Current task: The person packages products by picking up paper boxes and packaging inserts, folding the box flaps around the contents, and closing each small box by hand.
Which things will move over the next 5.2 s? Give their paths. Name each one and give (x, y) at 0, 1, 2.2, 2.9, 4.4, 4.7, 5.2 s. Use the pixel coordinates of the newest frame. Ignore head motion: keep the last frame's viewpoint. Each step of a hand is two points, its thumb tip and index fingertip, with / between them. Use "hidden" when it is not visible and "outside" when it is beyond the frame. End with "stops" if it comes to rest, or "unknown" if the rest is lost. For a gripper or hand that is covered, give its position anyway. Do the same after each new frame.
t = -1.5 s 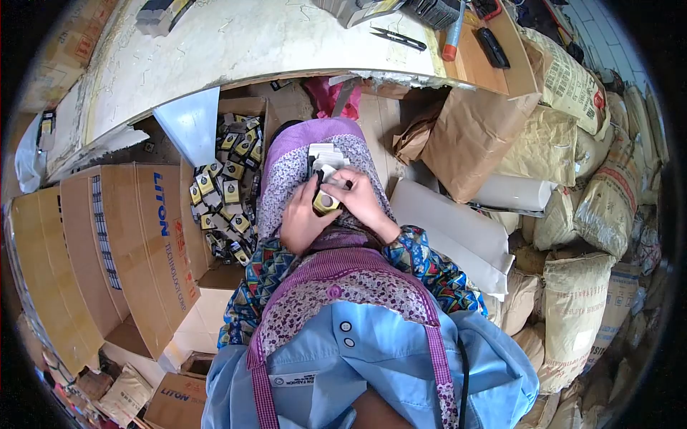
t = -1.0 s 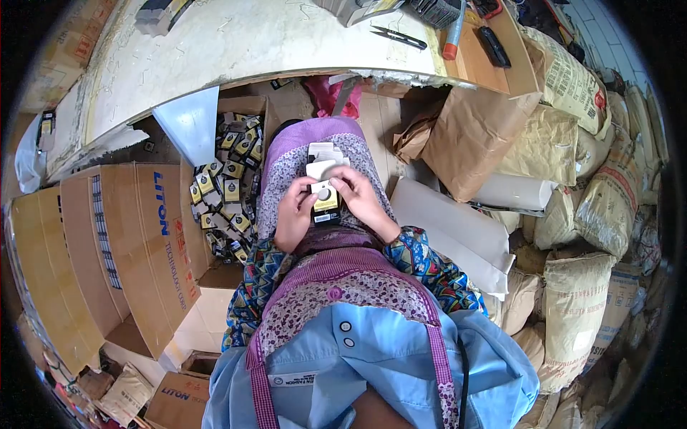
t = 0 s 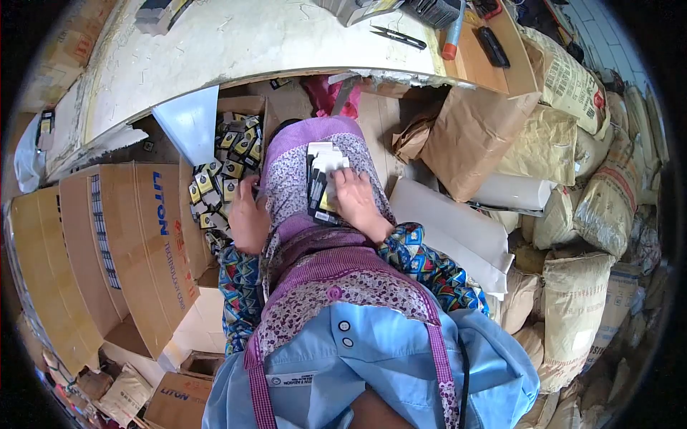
left hand: (267, 195)/(263, 184) (313, 191)/(311, 177) (320, 192)/(306, 171) (314, 195)/(313, 181) (317, 192)/(314, 177) (316, 193)/(313, 180) (263, 192)/(256, 180)
right hand: (333, 192)/(338, 184) (327, 181)/(326, 174) (325, 190)/(324, 182) (327, 170)/(327, 172) (333, 174)/(330, 167) (327, 176)/(327, 175) (338, 198)/(342, 181)

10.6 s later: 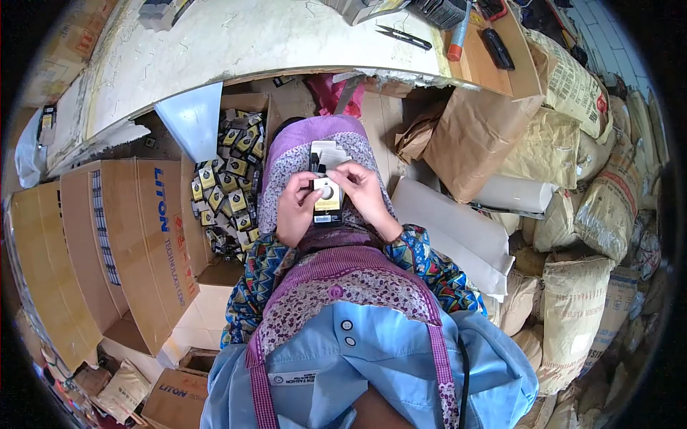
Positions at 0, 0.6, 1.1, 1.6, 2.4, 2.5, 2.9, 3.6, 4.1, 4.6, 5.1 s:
small yellow and black paper box: (326, 197) (283, 186) hidden hidden hidden hidden hidden hidden hidden hidden hidden
small yellow and black paper box: hidden (334, 192) (332, 195) (318, 194) (323, 195) (323, 196) (270, 194) hidden hidden hidden hidden
small yellow and black paper box: hidden hidden hidden hidden hidden hidden (335, 196) (326, 189) (330, 199) (297, 196) hidden
left hand: (319, 191)/(315, 178) (273, 178)/(268, 166) (258, 235)/(245, 221) (328, 198)/(312, 170) (313, 192)/(312, 179) (313, 191)/(312, 178) (266, 191)/(263, 179) (318, 186)/(315, 168) (322, 195)/(320, 180) (286, 189)/(282, 176) (342, 208)/(329, 178)
right hand: (329, 180)/(328, 174) (331, 180)/(328, 168) (339, 196)/(339, 172) (319, 188)/(321, 185) (328, 172)/(328, 170) (328, 174)/(329, 173) (335, 193)/(339, 176) (337, 174)/(333, 168) (334, 172)/(332, 171) (328, 185)/(333, 170) (334, 186)/(340, 183)

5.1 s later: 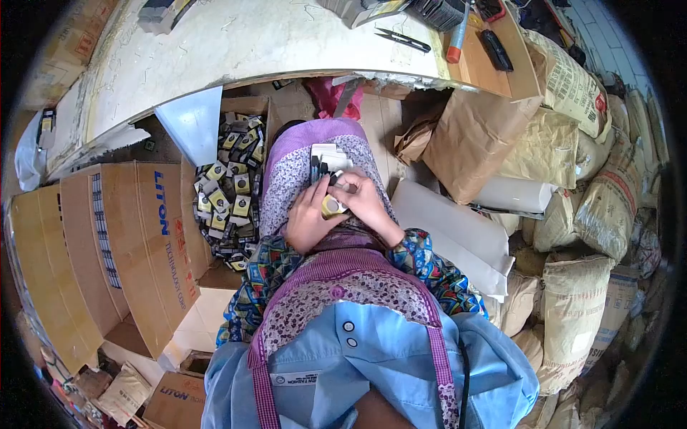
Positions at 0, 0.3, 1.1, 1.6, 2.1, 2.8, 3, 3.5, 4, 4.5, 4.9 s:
small yellow and black paper box: hidden hidden hidden (337, 203) (328, 196) (330, 204) (320, 207) hidden hidden hidden hidden
left hand: (342, 211)/(330, 181) (324, 196)/(316, 177) (320, 196)/(316, 181) (295, 194)/(290, 183) (320, 192)/(317, 177) (324, 198)/(320, 185) (311, 198)/(308, 187) (333, 200)/(321, 172) (322, 193)/(320, 177) (321, 194)/(319, 180) (262, 190)/(257, 174)
right hand: (335, 189)/(340, 186) (334, 186)/(334, 182) (336, 184)/(336, 185) (344, 199)/(349, 188) (338, 182)/(338, 175) (338, 187)/(335, 184) (333, 194)/(337, 183) (329, 189)/(334, 181) (338, 183)/(334, 178) (335, 179)/(335, 179) (338, 196)/(345, 176)

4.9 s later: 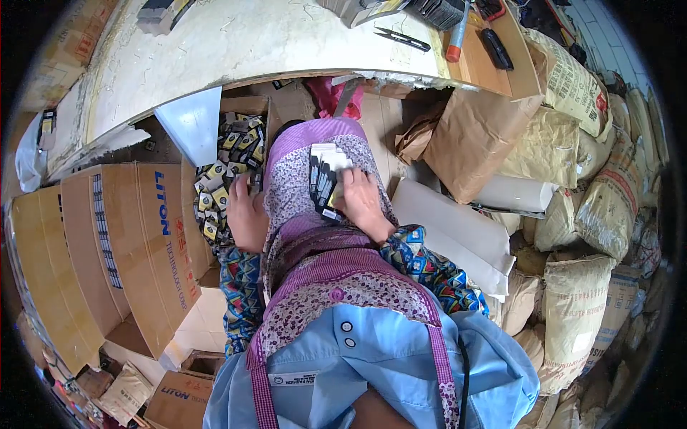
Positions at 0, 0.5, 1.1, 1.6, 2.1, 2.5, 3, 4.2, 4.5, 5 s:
left hand: (262, 190)/(257, 174) (328, 195)/(313, 173) (322, 196)/(321, 182) (322, 194)/(322, 182) (284, 191)/(274, 174) (324, 192)/(314, 170) (321, 192)/(320, 179) (323, 194)/(314, 172) (320, 191)/(320, 178) (316, 188)/(313, 176)
right hand: (338, 196)/(345, 176) (328, 192)/(328, 187) (335, 180)/(334, 173) (337, 184)/(338, 182) (341, 196)/(344, 185) (333, 189)/(333, 180) (334, 181)/(333, 173) stops

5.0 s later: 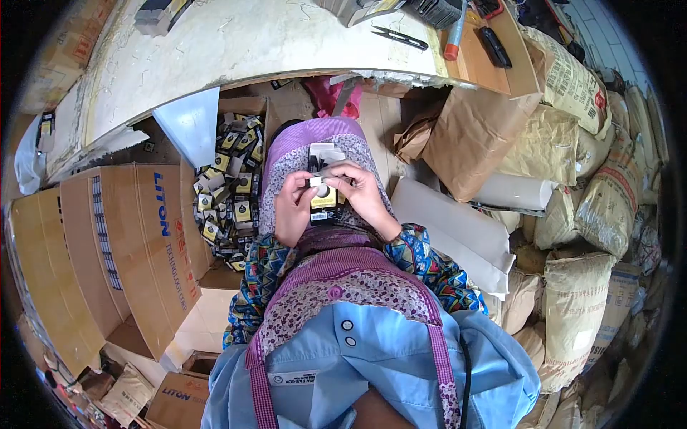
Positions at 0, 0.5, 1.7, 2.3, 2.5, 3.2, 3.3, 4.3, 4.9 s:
left hand: (315, 188)/(312, 176) (316, 192)/(315, 181) (320, 191)/(318, 177) (311, 192)/(310, 180) (249, 186)/(242, 171) (316, 186)/(313, 169) (318, 189)/(316, 173) (321, 192)/(320, 180) (341, 204)/(321, 169)
right hand: (329, 179)/(327, 172) (330, 188)/(328, 184) (337, 173)/(334, 162) (328, 188)/(329, 178) (338, 193)/(342, 169) (334, 176)/(332, 169) (334, 176)/(328, 170) (336, 186)/(337, 185) (327, 189)/(329, 186)

